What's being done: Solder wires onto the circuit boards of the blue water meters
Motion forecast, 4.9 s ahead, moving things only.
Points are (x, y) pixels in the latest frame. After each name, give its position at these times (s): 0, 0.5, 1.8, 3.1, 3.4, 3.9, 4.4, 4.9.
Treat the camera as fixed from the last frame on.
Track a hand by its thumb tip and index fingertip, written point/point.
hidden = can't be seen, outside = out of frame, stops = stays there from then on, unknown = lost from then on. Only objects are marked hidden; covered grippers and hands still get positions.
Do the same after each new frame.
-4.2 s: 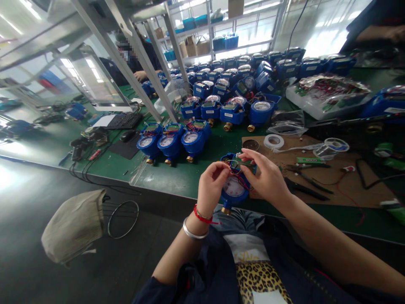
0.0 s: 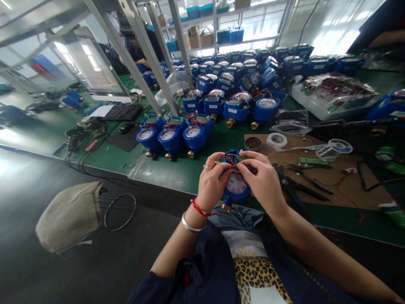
green circuit board with wires: (232, 159) (232, 160) (234, 169) (241, 160) (247, 158) (247, 157) (245, 159) (243, 157)
left hand: (230, 171)/(232, 168) (232, 170)/(233, 170) (231, 177)/(235, 170) (235, 164)/(236, 162) (234, 164)/(235, 165) (234, 161)/(235, 163) (239, 161)/(238, 166) (241, 158)/(239, 163)
right hand: (240, 164)/(239, 166) (241, 164)/(239, 166) (238, 167)/(237, 168) (245, 158)/(241, 159) (246, 159)/(240, 152) (243, 157)/(239, 152) (246, 159)/(244, 156) (248, 159)/(247, 146)

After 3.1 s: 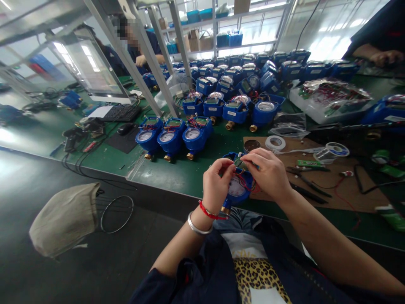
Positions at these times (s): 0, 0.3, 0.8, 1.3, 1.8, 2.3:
left hand: (234, 167)/(235, 165) (234, 167)/(234, 168) (234, 164)/(234, 166) (239, 164)/(238, 169) stops
right hand: (245, 161)/(241, 162) (246, 162)/(240, 154) (243, 160)/(239, 155) (246, 162)/(244, 159) (248, 162)/(246, 149) (246, 162)/(245, 143)

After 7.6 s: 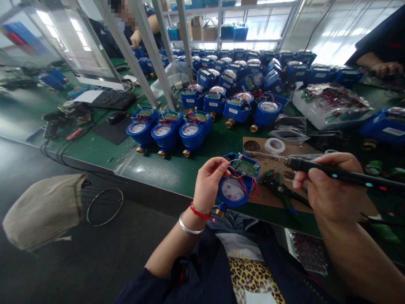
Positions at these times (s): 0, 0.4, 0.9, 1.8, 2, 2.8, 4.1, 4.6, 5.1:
green circuit board with wires: (246, 166) (243, 168) (243, 168) (244, 167) (244, 167) (244, 167) (258, 168) (251, 168) (239, 167)
black soldering iron: (329, 171) (300, 177) (298, 179) (301, 179) (300, 179) (310, 180) hidden (378, 137) (378, 137)
right hand: (304, 171)/(319, 165) (280, 179)/(291, 171) (278, 180)/(288, 171) (281, 180)/(290, 171) (279, 181)/(289, 171) (285, 181)/(299, 172) unknown

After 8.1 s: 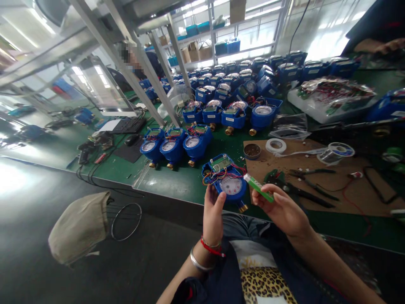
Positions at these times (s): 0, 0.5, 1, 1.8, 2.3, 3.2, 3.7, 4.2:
blue water meter: (228, 181) (227, 181) (225, 178) (228, 188) (221, 176) (220, 173) stops
green circuit board with wires: (221, 165) (217, 165) (209, 179) (215, 194) (216, 184) (218, 182) stops
green lighter: (259, 188) (248, 176) (253, 160) (268, 191) (268, 198) (252, 193) (246, 187) (246, 187)
left hand: (219, 192)/(213, 182) (202, 170)/(207, 165) (201, 192)/(197, 183) (213, 190)/(210, 178) (210, 181)/(206, 174) stops
right hand: (275, 193)/(263, 191) (252, 189)/(249, 176) (259, 167)/(254, 161) (263, 199)/(259, 194) (273, 198)/(258, 194) (254, 178)/(252, 201) (244, 182)/(249, 196) (243, 181)/(248, 195)

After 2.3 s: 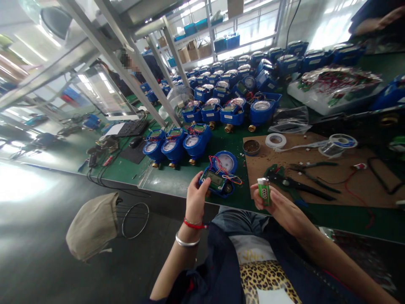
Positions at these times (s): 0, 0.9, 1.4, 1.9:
green lighter: (265, 192) (250, 188) (244, 182) (244, 182)
right hand: (269, 192)/(254, 189) (250, 173)/(249, 195) (241, 177)/(246, 191) (241, 176)/(245, 190)

